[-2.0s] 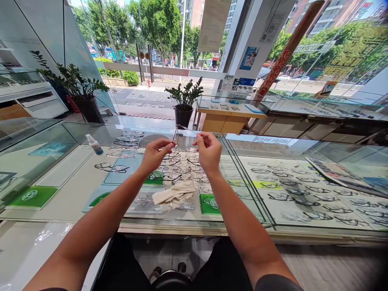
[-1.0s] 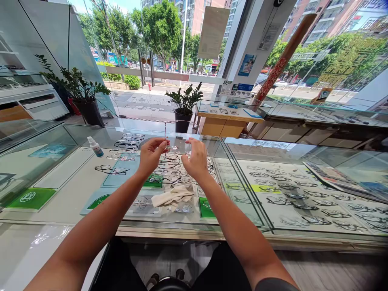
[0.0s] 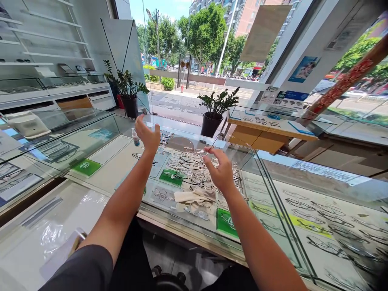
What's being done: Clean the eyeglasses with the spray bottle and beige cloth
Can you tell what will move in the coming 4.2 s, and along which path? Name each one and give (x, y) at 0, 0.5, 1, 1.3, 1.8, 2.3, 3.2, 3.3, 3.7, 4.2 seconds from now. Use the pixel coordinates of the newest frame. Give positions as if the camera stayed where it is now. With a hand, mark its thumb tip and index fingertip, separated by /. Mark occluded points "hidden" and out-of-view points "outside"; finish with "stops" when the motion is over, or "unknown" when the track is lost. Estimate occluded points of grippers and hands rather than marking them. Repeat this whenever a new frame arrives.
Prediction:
thin metal-framed eyeglasses: (201, 152) (200, 153) (207, 148) (206, 152) (206, 156) (204, 157) (204, 156) (203, 156) (204, 156) (210, 155)
small spray bottle: (136, 137) (132, 136) (151, 122) (193, 145) (189, 147) (194, 151) (151, 123) (147, 125) (136, 135) hidden
left hand: (157, 127)/(146, 115) (142, 135)/(137, 132) (155, 118)/(155, 120) (200, 150)/(192, 140) (189, 134)/(189, 156) (194, 139)/(193, 157) (158, 123)/(158, 125) (152, 126)/(150, 124) (143, 137)/(137, 132) (148, 127)/(137, 121)
right hand: (205, 157)/(204, 152) (205, 157)/(203, 153) (212, 153)/(209, 149) (214, 152)/(209, 151) (208, 154)/(203, 160) (205, 156)/(199, 162) (215, 150)/(208, 154) (215, 150)/(209, 154) (215, 151)/(209, 154) (222, 148)/(215, 151)

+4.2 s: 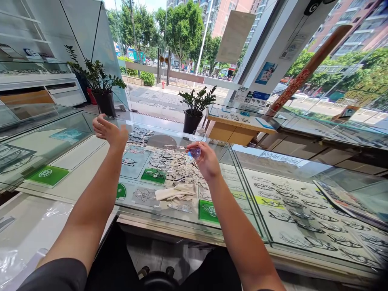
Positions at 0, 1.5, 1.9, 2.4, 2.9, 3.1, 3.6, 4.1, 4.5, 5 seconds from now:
beige cloth: (176, 192) (185, 159) (186, 160) (183, 166) (189, 163) (188, 162) (182, 161) (180, 160) (178, 164) (183, 163)
left hand: (124, 124)/(110, 119) (182, 148)/(177, 150) (183, 148)/(177, 149) (188, 154)/(181, 152) (190, 157)/(191, 161) (190, 158)/(190, 159) (190, 158)/(188, 158) (189, 155)/(185, 156) (184, 148)/(183, 154) (187, 152)/(186, 158)
right hand: (198, 143)/(192, 146) (204, 142)/(199, 145) (200, 142)/(197, 146) (192, 144)/(188, 148) (195, 143)/(189, 146) (194, 144)/(188, 147) (190, 146)/(186, 148) (188, 146)/(181, 146) (187, 147)/(177, 146) (190, 146)/(183, 146)

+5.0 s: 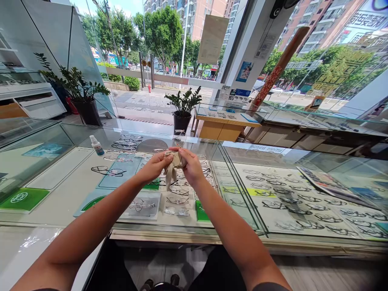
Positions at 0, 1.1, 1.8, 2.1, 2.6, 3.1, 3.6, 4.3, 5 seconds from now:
beige cloth: (173, 167) (167, 156) (168, 160) (166, 161) (162, 165) (160, 165) (164, 160) stops
left hand: (175, 155)/(177, 161) (165, 144)/(168, 148) (172, 155)/(172, 150) (172, 153)/(170, 153) (163, 143)/(164, 156) (170, 150)/(165, 152) (173, 153)/(169, 152) (169, 153)/(170, 152) (164, 144)/(165, 154)
right hand: (178, 149)/(172, 149) (170, 158)/(167, 164) (172, 157)/(171, 164) (170, 158)/(170, 166) (166, 160)/(165, 168) (166, 163)/(164, 170) (167, 159)/(166, 166) (172, 157)/(172, 165) (169, 159)/(170, 166)

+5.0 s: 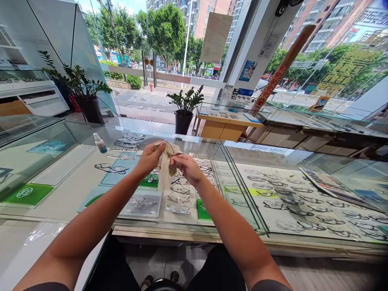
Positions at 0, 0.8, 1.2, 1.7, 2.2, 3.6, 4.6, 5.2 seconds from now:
beige cloth: (168, 158) (161, 156) (164, 157) (163, 152) (151, 154) (155, 156) (158, 157) (159, 158)
left hand: (167, 142)/(167, 153) (160, 136)/(159, 140) (158, 140)/(161, 140) (158, 137)/(160, 142) (146, 130)/(144, 143) (173, 157)/(169, 145) (174, 159)/(171, 147) (173, 159)/(172, 147)
right hand: (172, 157)/(172, 165) (185, 146)/(184, 154) (184, 147)/(181, 154) (168, 161)/(168, 163) (177, 153)/(174, 159) (182, 157)/(181, 168) stops

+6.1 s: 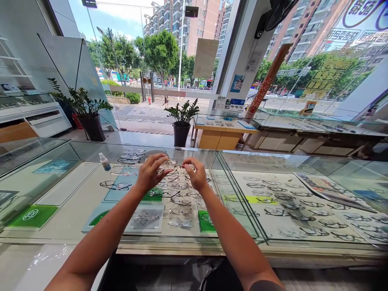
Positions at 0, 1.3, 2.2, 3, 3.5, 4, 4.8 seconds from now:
thin metal-framed eyeglasses: (176, 167) (173, 165) (187, 129) (184, 131) stops
beige cloth: (160, 170) (153, 167) (151, 141) (155, 142) (154, 141) (151, 141) (153, 144)
left hand: (171, 170)/(168, 158) (168, 166)/(160, 155) (177, 140)/(165, 121) (180, 140)/(167, 121) (180, 139)/(166, 118) (178, 137)/(157, 122) (179, 140)/(160, 120)
right hand: (185, 165)/(182, 167) (180, 169)/(185, 157) (198, 140)/(205, 121) (199, 141)/(207, 126) (199, 140)/(207, 126) (199, 140)/(205, 127) (197, 140)/(201, 127)

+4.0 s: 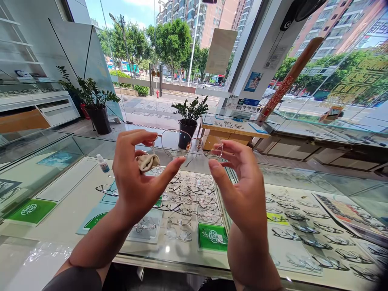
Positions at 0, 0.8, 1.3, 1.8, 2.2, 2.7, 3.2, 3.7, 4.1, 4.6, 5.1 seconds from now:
thin metal-framed eyeglasses: (190, 147) (189, 147) (189, 145) (192, 144) (189, 137) (189, 134) (189, 137) (191, 141) (193, 146) (188, 146) (184, 157)
beige cloth: (148, 162) (149, 168) (152, 167) (150, 164) (147, 156) (146, 154) (145, 160) (147, 163) (153, 161) (147, 163) (152, 157)
left hand: (183, 157)/(157, 137) (184, 161)/(161, 138) (186, 163)/(162, 138) (190, 167)/(160, 135) (180, 151)/(156, 127) (177, 146)/(155, 121) (181, 153)/(150, 125) (184, 158)/(151, 132) (186, 159)/(158, 132) (183, 155)/(154, 131) (184, 162)/(175, 129)
right hand: (209, 161)/(219, 144) (207, 161)/(213, 143) (208, 160)/(216, 142) (209, 159)/(219, 139) (212, 162)/(222, 136) (210, 165)/(224, 134) (228, 157)/(227, 136) (238, 155)/(225, 143) (241, 157)/(233, 152) (227, 153)/(220, 146) (198, 158)/(193, 157)

